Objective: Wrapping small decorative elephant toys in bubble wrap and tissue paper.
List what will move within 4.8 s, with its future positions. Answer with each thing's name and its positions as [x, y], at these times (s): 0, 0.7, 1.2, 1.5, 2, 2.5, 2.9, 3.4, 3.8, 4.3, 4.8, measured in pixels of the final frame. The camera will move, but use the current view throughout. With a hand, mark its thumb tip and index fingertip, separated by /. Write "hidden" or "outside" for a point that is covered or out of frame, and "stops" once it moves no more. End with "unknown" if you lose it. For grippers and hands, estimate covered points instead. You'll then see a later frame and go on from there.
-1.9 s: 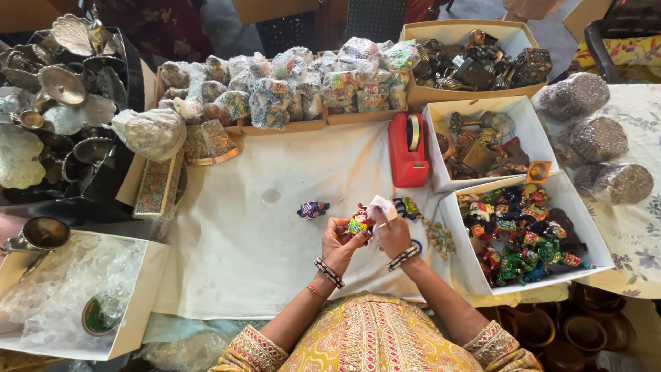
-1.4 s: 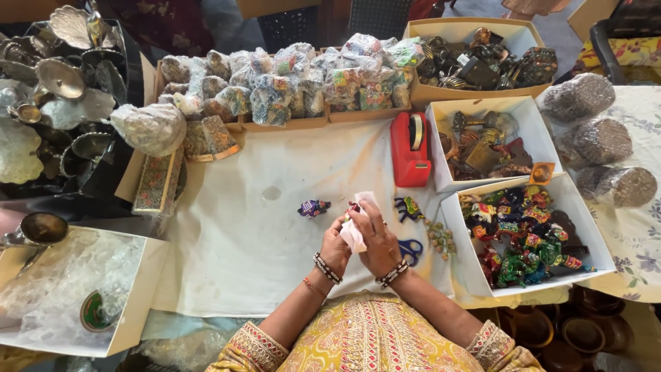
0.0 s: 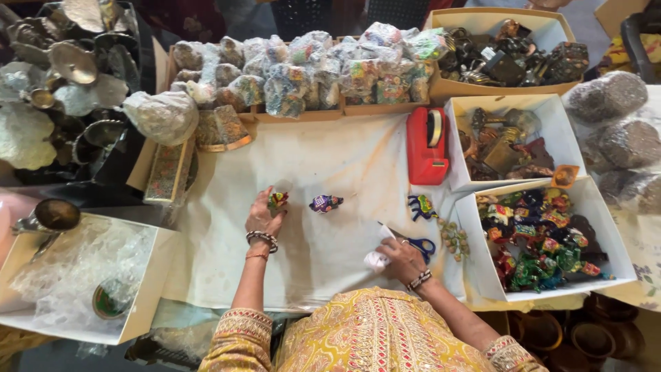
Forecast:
dark elephant toy with green-orange saddle: [421, 207] [395, 208] [356, 228] [366, 235] [381, 245] [384, 249] [386, 252] [348, 202] [301, 174] [291, 175] [291, 167]
pale pink wiping cloth: [377, 259] [393, 220] [402, 199] [355, 221] [384, 210] [353, 237] [367, 218] [374, 239] [388, 238] stops
left hand: [283, 212]/[271, 187] [331, 221]/[332, 210] [341, 215]/[366, 217] [362, 221]/[375, 225] [391, 258]/[394, 243] [346, 226]/[355, 220] [393, 260]/[386, 246] [348, 209]/[337, 191] [304, 177]/[300, 170] [285, 180]/[289, 167] [280, 182]/[283, 160]
right hand: [382, 268]/[377, 252] [400, 222]/[401, 202] [394, 209]/[391, 200] [360, 224]/[362, 209] [386, 203]/[377, 207] [366, 238]/[359, 221] [374, 219]/[369, 233] [377, 235]/[372, 247] [387, 236]/[389, 250] stops

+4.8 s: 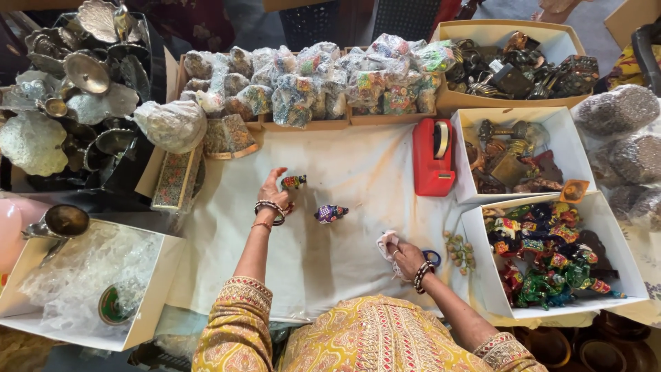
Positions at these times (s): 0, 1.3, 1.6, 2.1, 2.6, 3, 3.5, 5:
pale pink wiping cloth: [389, 247] [501, 157] [488, 167] stops
left hand: [281, 192]/[284, 170] [348, 265]/[342, 247] [347, 267]/[341, 247] [348, 263]/[342, 242] [320, 342]/[324, 339] [258, 340]/[251, 338] [272, 345]/[266, 329] [271, 327]/[235, 301]
right hand: [389, 245]/[390, 256] [499, 158]/[512, 148] [460, 180]/[472, 192] [456, 193]/[462, 181] [353, 261]/[361, 266] [354, 255]/[363, 256] [354, 253]/[365, 255] [270, 290]/[266, 290]

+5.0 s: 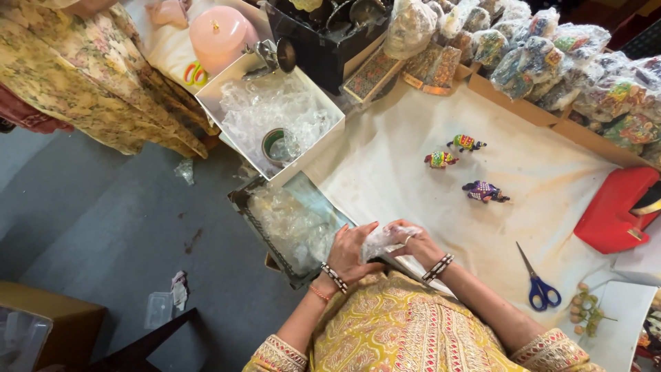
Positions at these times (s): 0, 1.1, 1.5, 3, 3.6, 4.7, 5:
blue-handled scissors: [538, 283] [538, 283] [538, 283] [513, 278] [557, 281] [556, 293] [556, 293]
clear bubble wrap sheet: [384, 240] [376, 237] [398, 240] [434, 241] [448, 251] [453, 246] [468, 274]
left hand: [387, 265]/[376, 224] [306, 218]/[311, 212] [306, 219]/[294, 215] [420, 264]/[429, 235] [434, 266]/[439, 239] [464, 291]/[468, 257] [442, 249]/[456, 243]
right hand: [393, 236]/[386, 233] [424, 231]/[416, 233] [477, 230]/[469, 228] [505, 296]/[511, 279] [556, 284]/[564, 273] [462, 275]/[456, 267] [487, 280]/[485, 275]

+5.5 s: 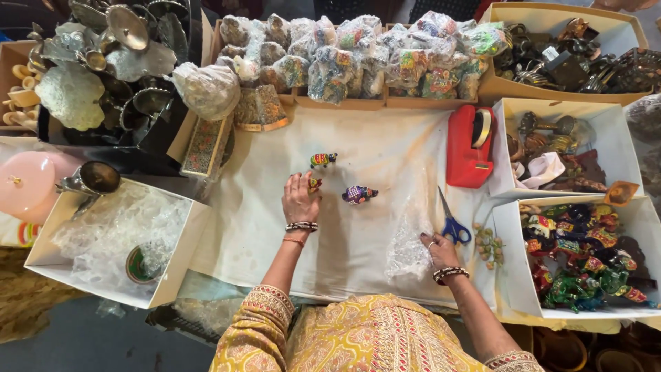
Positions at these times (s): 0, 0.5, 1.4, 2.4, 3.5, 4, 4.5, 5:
red elephant toy with yellow-green saddle: [312, 185] [276, 166] [269, 168] stops
dark elephant toy with green-orange saddle: [322, 160] [322, 160] [315, 152] [295, 145] stops
purple-blue elephant toy: [358, 194] [358, 194] [358, 194] [362, 191] [321, 167] stops
clear bubble wrap sheet: [411, 234] [411, 236] [410, 235] [413, 234] [401, 232] [382, 218] [381, 213] [378, 213]
left hand: [313, 194]/[309, 172] [277, 170]/[273, 159] [309, 153]/[312, 148] [362, 200]/[360, 181] [389, 243]/[389, 229] [353, 216]/[353, 214] [390, 240]/[392, 225] [363, 244]/[356, 208]
right hand: [422, 236]/[420, 237] [422, 237]/[420, 237] [421, 237]/[419, 238] [424, 234]/[421, 234] [411, 237]/[410, 229] [411, 230]/[405, 224] [411, 233]/[421, 221] [418, 230]/[430, 207]

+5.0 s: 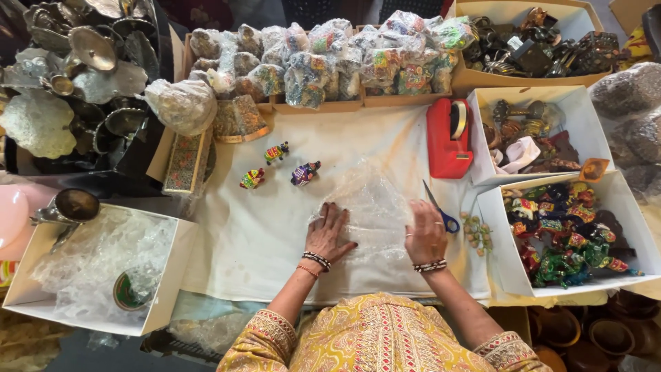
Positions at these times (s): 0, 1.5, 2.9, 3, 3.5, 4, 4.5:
left hand: [355, 245]/[344, 209] [350, 269]/[353, 250] [307, 244]/[304, 243] [302, 237]/[301, 231] [328, 242]/[318, 243] [302, 244]/[301, 249] [276, 261]/[277, 262]
right hand: [407, 225]/[417, 201] [367, 239]/[367, 212] [353, 262]/[352, 225] stops

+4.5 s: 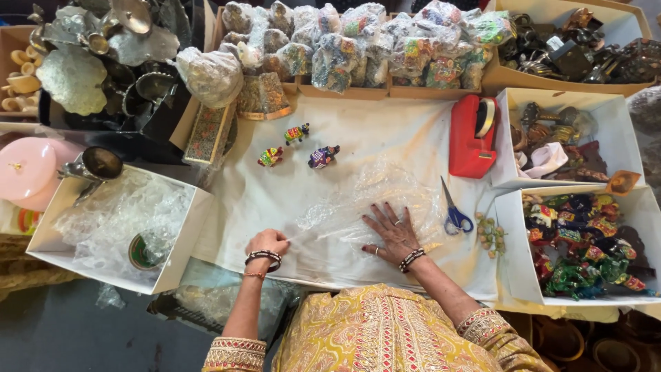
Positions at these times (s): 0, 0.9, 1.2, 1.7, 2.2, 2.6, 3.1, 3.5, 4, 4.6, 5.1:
left hand: [287, 243]/[289, 244] [178, 201]/[178, 198] [186, 199]/[185, 196] [181, 195]/[174, 200] [169, 197]/[163, 192] [293, 202]/[287, 189] [371, 242]/[366, 203] [383, 241]/[375, 225] [364, 241]/[352, 229] [355, 252]/[349, 243] [359, 240]/[360, 224]
right hand: [364, 248]/[364, 216] [364, 249]/[364, 217] [365, 250]/[366, 217] [366, 249]/[366, 217] [366, 249]/[366, 217] [365, 248]/[366, 217] [389, 243]/[394, 212] [391, 234]/[400, 205] stops

